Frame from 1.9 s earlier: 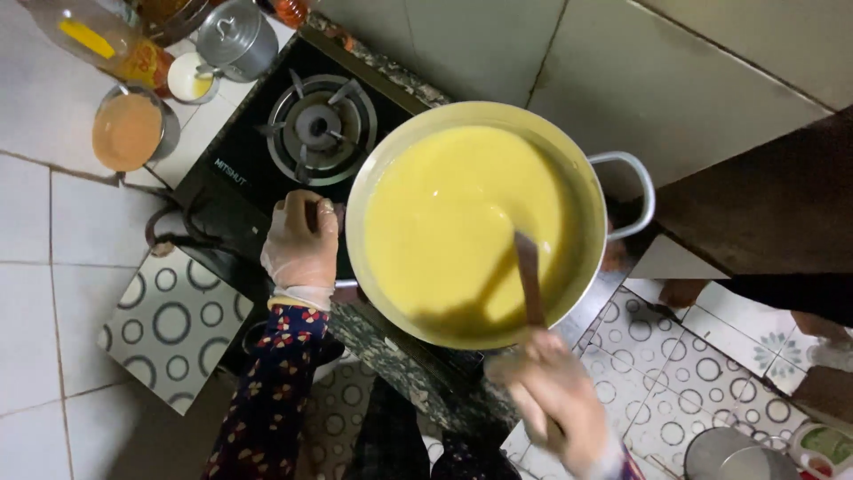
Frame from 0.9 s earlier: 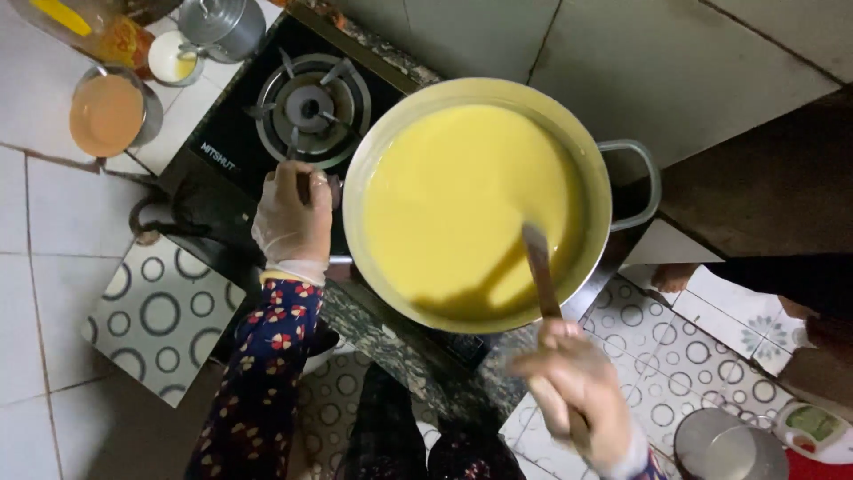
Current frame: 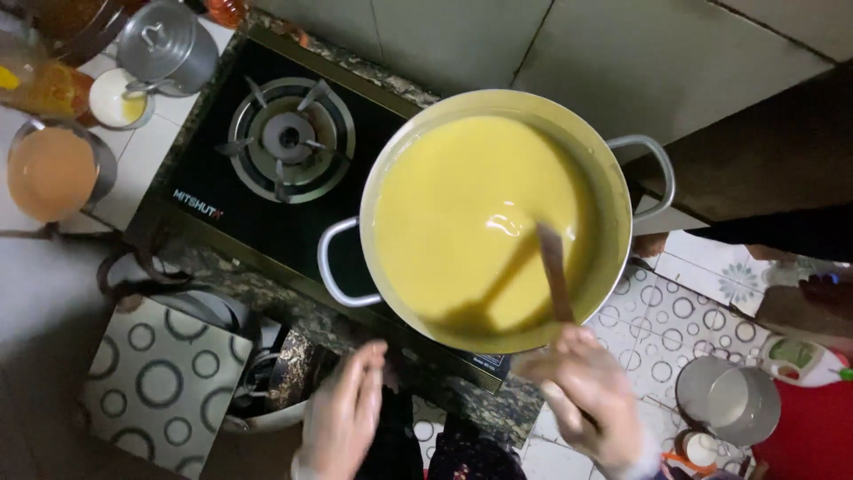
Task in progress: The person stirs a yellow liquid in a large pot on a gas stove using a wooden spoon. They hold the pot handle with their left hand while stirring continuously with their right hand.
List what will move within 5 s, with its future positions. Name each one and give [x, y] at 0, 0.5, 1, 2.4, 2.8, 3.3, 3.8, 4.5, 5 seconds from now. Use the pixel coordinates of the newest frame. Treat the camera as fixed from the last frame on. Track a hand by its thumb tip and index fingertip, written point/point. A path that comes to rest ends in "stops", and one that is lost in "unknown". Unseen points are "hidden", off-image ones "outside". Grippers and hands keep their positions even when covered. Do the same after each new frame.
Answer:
wooden spoon: [558, 291] [510, 315] [528, 319] [529, 314] [576, 290] [580, 290] [580, 290] [515, 315] [515, 334]
dark brownish pot-holder cloth: [365, 320] [381, 353] stops
right hand: [538, 380]/[515, 376] [520, 433]/[488, 424] [513, 442]/[508, 438] [542, 415]/[510, 409] [573, 391]/[553, 391] [564, 404]/[547, 394] [564, 391]/[544, 399] [487, 370]/[459, 378] [545, 406]/[519, 399]

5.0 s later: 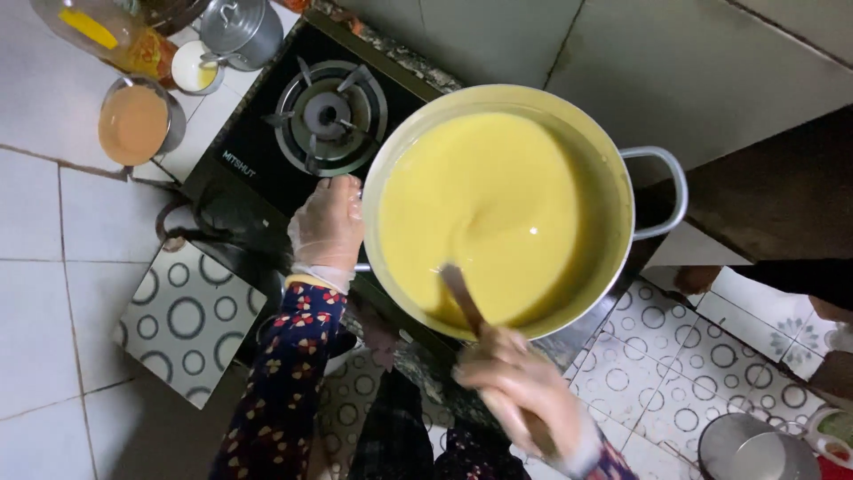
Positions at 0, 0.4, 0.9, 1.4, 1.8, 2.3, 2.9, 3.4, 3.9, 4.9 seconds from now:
wooden spoon: [473, 316] [552, 314] [513, 313] [511, 313] [548, 300] [522, 309] [493, 280] [486, 270] [517, 251] [545, 270]
left hand: [354, 196]/[354, 190] [352, 191]/[358, 184] [341, 209]/[359, 187] [344, 203]/[354, 187] [337, 211]/[355, 188] [343, 202]/[357, 202] [349, 202]/[356, 208] [346, 203]/[355, 208] [341, 200]/[350, 210] [341, 200]/[353, 202]
right hand: [486, 386]/[466, 378] [543, 374]/[534, 376] [545, 439]/[530, 436] [522, 404]/[523, 429] [537, 418]/[549, 432] [518, 409]/[519, 435] [527, 397]/[492, 380] [479, 350]/[479, 365] [507, 330]/[501, 349] [514, 353]/[496, 351]

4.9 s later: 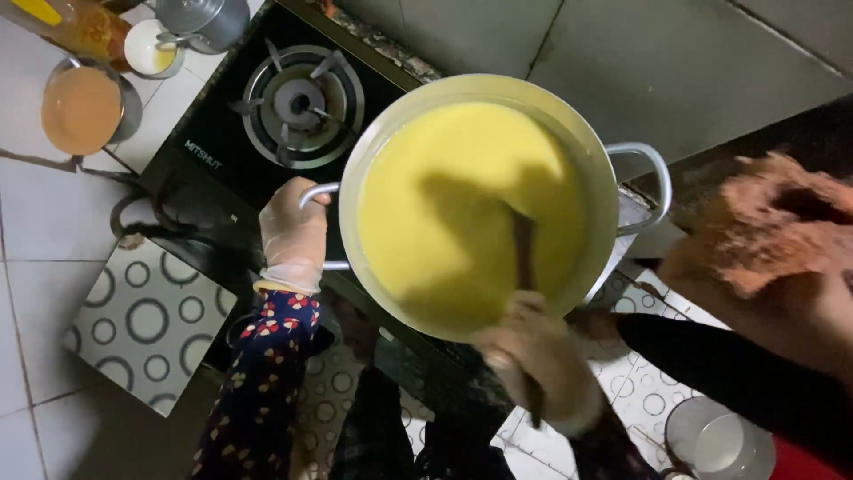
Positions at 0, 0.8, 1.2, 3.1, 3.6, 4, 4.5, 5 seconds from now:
wooden spoon: [525, 271] [467, 279] [462, 316] [531, 282] [537, 290] [512, 262] [518, 293] [490, 315]
right hand: [494, 359]/[475, 353] [487, 317]/[470, 321] [459, 404]/[452, 402] [533, 335]/[532, 352] [531, 352]/[540, 351] [500, 338]/[483, 352] [574, 387]/[535, 396] [513, 415]/[490, 414]

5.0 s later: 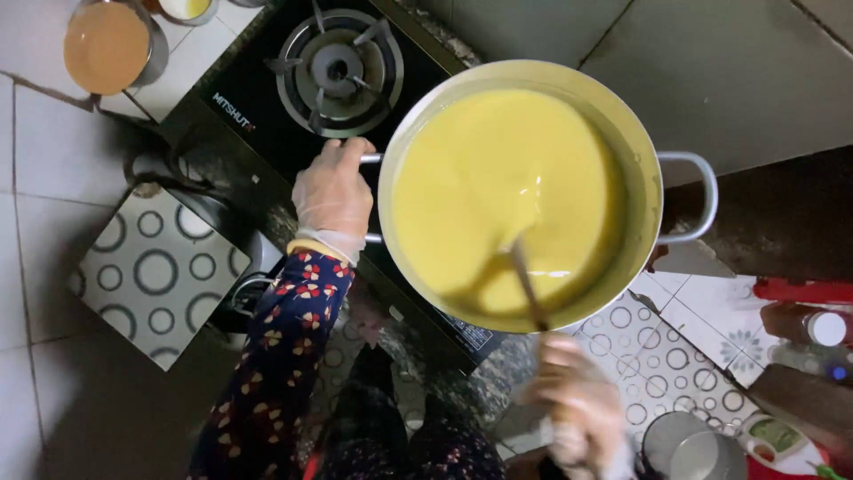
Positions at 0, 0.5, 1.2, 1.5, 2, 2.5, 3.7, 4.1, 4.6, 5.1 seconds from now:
wooden spoon: [533, 303] [514, 304] [544, 257] [511, 302] [517, 295] [508, 285] [535, 304] [576, 302] [544, 304] [515, 306]
left hand: [352, 171]/[369, 154] [351, 170]/[363, 165] [355, 255]/[367, 238] [335, 365]/[350, 360] [340, 369]/[343, 358] [320, 356]/[308, 340] [318, 236]/[326, 216] [366, 165]/[369, 147] [362, 154]/[364, 156] [356, 150]/[367, 147]
right hand: [554, 402]/[521, 400] [515, 390]/[490, 390] [532, 329]/[507, 350] [525, 388]/[493, 397] [523, 400]/[491, 394] [486, 382]/[474, 379] [534, 401]/[507, 413] [549, 386]/[519, 396] [558, 443]/[542, 434] [514, 402]/[502, 405]

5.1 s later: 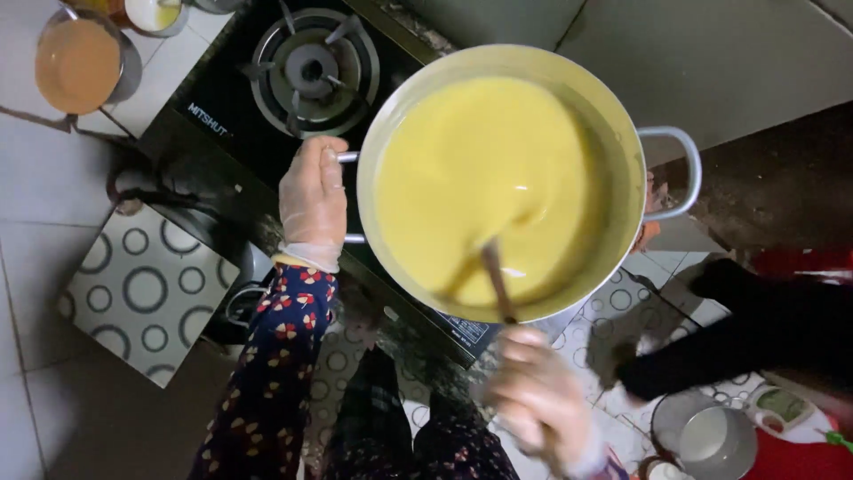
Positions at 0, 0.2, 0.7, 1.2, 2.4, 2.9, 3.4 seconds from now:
wooden spoon: [503, 299] [534, 238] [539, 239] [561, 259] [526, 311] [604, 234] [464, 281]
left hand: [330, 153]/[343, 150] [329, 158]/[341, 153] [333, 160]/[345, 154] [327, 161]/[341, 155] [334, 176]/[347, 174] stops
right hand: [507, 396]/[497, 401] [525, 335]/[508, 333] [525, 313]/[510, 315] [517, 306]/[522, 317] [567, 418]/[529, 420] [627, 281]/[602, 268] [521, 359]/[486, 349]

